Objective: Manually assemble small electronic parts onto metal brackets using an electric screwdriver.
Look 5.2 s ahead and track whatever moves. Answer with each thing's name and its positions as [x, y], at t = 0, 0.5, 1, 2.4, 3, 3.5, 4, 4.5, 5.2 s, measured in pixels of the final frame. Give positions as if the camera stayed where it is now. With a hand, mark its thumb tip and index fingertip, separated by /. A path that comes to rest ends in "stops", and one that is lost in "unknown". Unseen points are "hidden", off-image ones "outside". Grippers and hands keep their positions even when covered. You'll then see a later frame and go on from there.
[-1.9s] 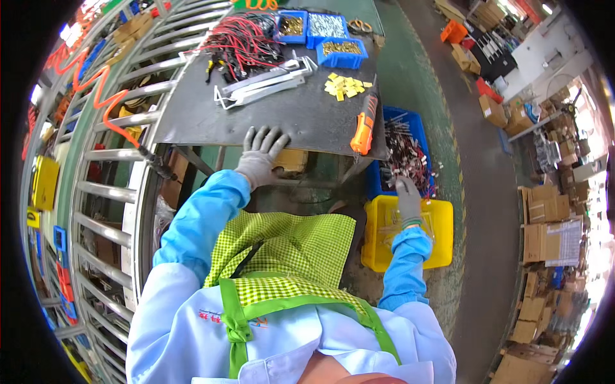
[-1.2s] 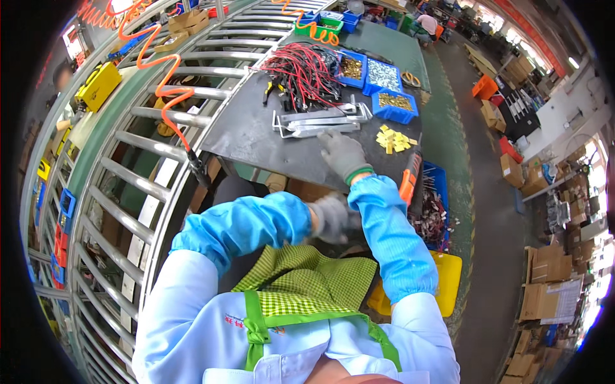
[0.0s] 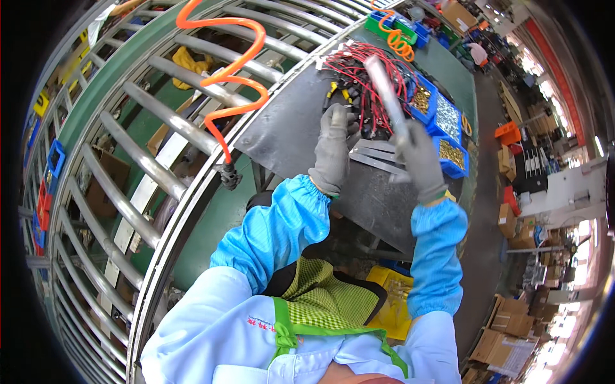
bent metal bracket: [392, 108] [410, 36] [593, 117] [395, 265] [383, 253] [387, 266] [384, 265] [400, 247] [384, 220]
black component with red and black wires: hidden [383, 99] [451, 112] [392, 199] [401, 199] [403, 210] [407, 209] [399, 247] [389, 219]
left hand: [342, 111]/[347, 111] [351, 122]/[354, 117] [395, 150]/[397, 147] [391, 184]/[401, 192] [391, 185]/[407, 192] [399, 198]/[411, 202] [403, 200]/[413, 202] [400, 252]/[404, 244] [391, 217]/[394, 215]
right hand: [398, 138]/[395, 134] [405, 54]/[406, 62] [568, 97]/[577, 98] [389, 280]/[377, 278] [376, 266]/[364, 265] [381, 275]/[370, 282] [377, 273]/[364, 281] [379, 259]/[378, 251] [434, 203]/[442, 196]

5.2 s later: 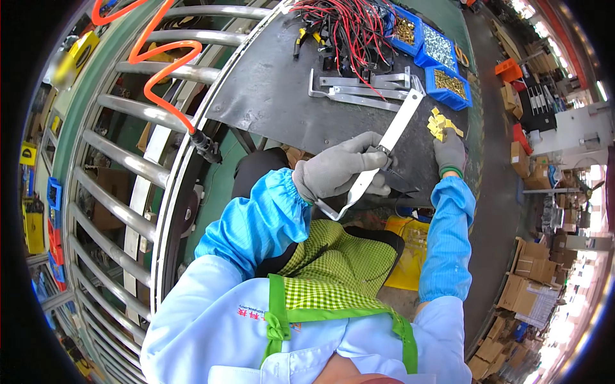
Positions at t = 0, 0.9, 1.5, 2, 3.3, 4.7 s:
bent metal bracket: [378, 158] [394, 165] [396, 177] [398, 187] [337, 142] [379, 158]
black component with red and black wires: [384, 156] [382, 174] [379, 181] [379, 188] [315, 164] [368, 162]
small yellow pad: hidden [407, 167] [393, 181] [391, 189] [319, 157] [375, 160]
left hand: [385, 154]/[390, 152] [387, 178]/[395, 160] [384, 191]/[391, 178] [385, 198]/[391, 188] [288, 161]/[330, 151] [375, 168]/[378, 162]
right hand: [438, 139]/[445, 130] [414, 173]/[420, 163] [403, 188]/[402, 171] [399, 196]/[397, 182] [453, 83]/[453, 83] [455, 84]/[454, 82]

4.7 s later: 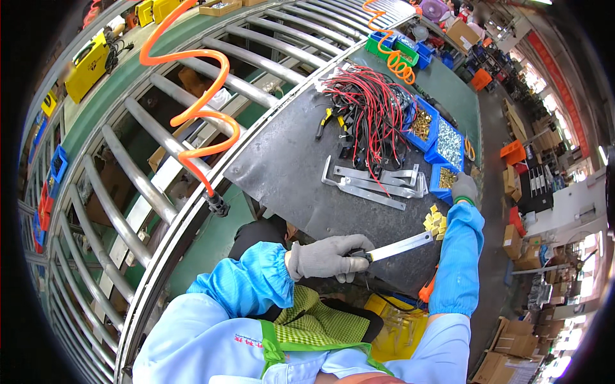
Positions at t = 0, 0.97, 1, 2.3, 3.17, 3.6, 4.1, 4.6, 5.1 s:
bent metal bracket: [373, 255] [385, 255] [385, 255] [375, 250] [384, 264] stops
black component with red and black wires: [362, 257] [372, 261] [372, 261] [367, 253] [375, 267] stops
small yellow pad: [369, 256] [379, 259] [379, 259] [372, 253] [382, 266] [381, 265] [383, 267] hidden hidden
orange electric screwdriver: [429, 287] [429, 287] [429, 287] [434, 280] [447, 361] [448, 357] [444, 353] stops
left hand: [367, 265]/[371, 258] [375, 273]/[379, 251] [374, 274]/[379, 251] [372, 261]/[373, 253] [381, 274]/[381, 265] stops
right hand: [458, 181]/[458, 178] [377, 278]/[383, 274] [376, 278]/[382, 275] [445, 270]/[440, 258] outside/[489, 346] [439, 379]/[490, 341] [434, 371]/[481, 331] [439, 371]/[490, 328] [440, 373]/[487, 329]

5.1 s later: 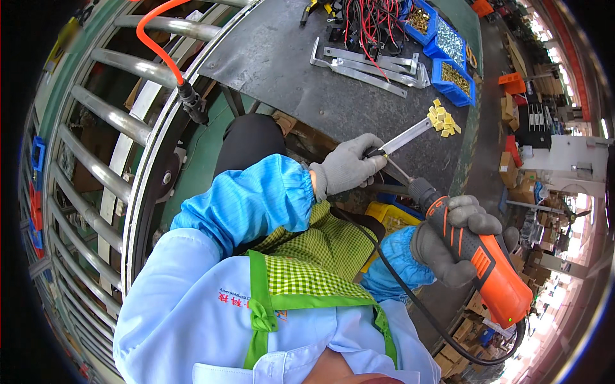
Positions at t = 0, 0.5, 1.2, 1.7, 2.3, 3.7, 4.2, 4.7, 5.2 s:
bent metal bracket: [386, 150] [385, 150] [392, 146] [380, 132] stops
bent metal bracket: [358, 76] [358, 76] [358, 76] [358, 76] [392, 72] outside hidden [587, 249] [435, 227]
black component with red and black wires: [377, 154] [375, 155] [389, 149] [385, 133] [385, 133] [385, 133] [385, 133] hidden hidden
black component with red and black wires: hidden hidden hidden hidden hidden [350, 26] [420, 20] [409, 133] [392, 107]
orange electric screwdriver: [477, 252] [472, 251] [495, 314] [450, 197] [455, 179] stops
left hand: [384, 161]/[383, 154] [383, 163]/[381, 152] [392, 155]/[391, 139] [360, 81]/[366, 68] [374, 70]/[383, 60] [378, 62]/[374, 50] [381, 60]/[382, 52] [401, 109]/[425, 133] [393, 80]/[406, 101]
right hand: [473, 282]/[519, 230] [457, 279]/[502, 218] [481, 306]/[494, 260] [442, 178]/[433, 166] [449, 180]/[448, 152] outside unknown

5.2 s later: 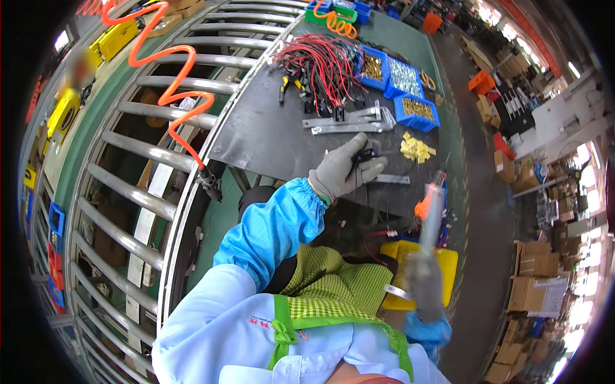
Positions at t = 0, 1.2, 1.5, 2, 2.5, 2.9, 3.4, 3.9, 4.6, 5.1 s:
bent metal bracket: [427, 240] [382, 218] [381, 217] [379, 201] [374, 171] [377, 180] [377, 174] [387, 181] [389, 190] [394, 198]
black component with red and black wires: [364, 156] [379, 156] [379, 156] [386, 187] [380, 180] [378, 189] [374, 178] [376, 189] [375, 198] [378, 204]
small yellow pad: hidden hidden hidden hidden hidden [421, 157] [443, 143] [391, 184] [383, 195] [387, 201]
left hand: [360, 134]/[375, 147] [368, 146]/[385, 148] [368, 144]/[386, 147] [384, 178]/[389, 183] [373, 168]/[385, 172] [380, 183]/[384, 188] [379, 181]/[380, 169] [384, 199]/[387, 183] [380, 203]/[385, 195] [383, 210]/[388, 202]
right hand: [419, 257]/[410, 258] [379, 231]/[372, 243] [379, 229]/[371, 242] [376, 211]/[365, 215] [404, 217]/[401, 216] [417, 159]/[422, 151] [446, 146]/[445, 141] [398, 187]/[401, 180] [394, 201]/[391, 187] [395, 207]/[392, 195]

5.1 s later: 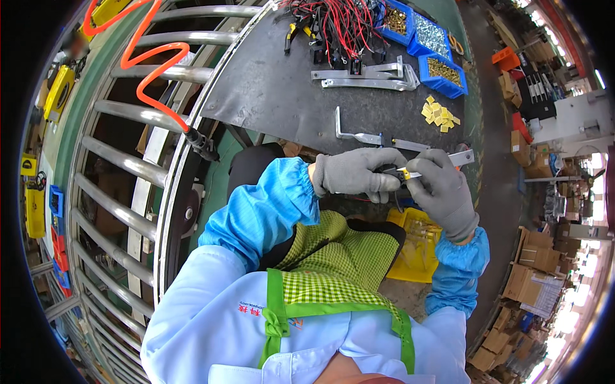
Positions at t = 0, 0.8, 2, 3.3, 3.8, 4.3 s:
bent metal bracket: [413, 172] [408, 162] [395, 129] [402, 140] [400, 137] [400, 144]
black component with red and black wires: [394, 176] [395, 166] [387, 137] [392, 145] [390, 141] [390, 148]
small yellow pad: [405, 174] [402, 164] [391, 133] [399, 143] [397, 140] [396, 147]
orange electric screwdriver: [450, 174] [450, 174] [450, 174] [448, 175] [471, 181] [500, 272]
left hand: [400, 184]/[405, 173] [403, 172]/[407, 165] [392, 140]/[393, 133] [398, 154]/[401, 140] [397, 149]/[398, 142] [399, 153]/[398, 145]
right hand: [414, 181]/[412, 168] [431, 173]/[433, 136] [469, 98]/[479, 86] [447, 169]/[455, 143] [463, 168]/[467, 156] [495, 316]/[549, 265]

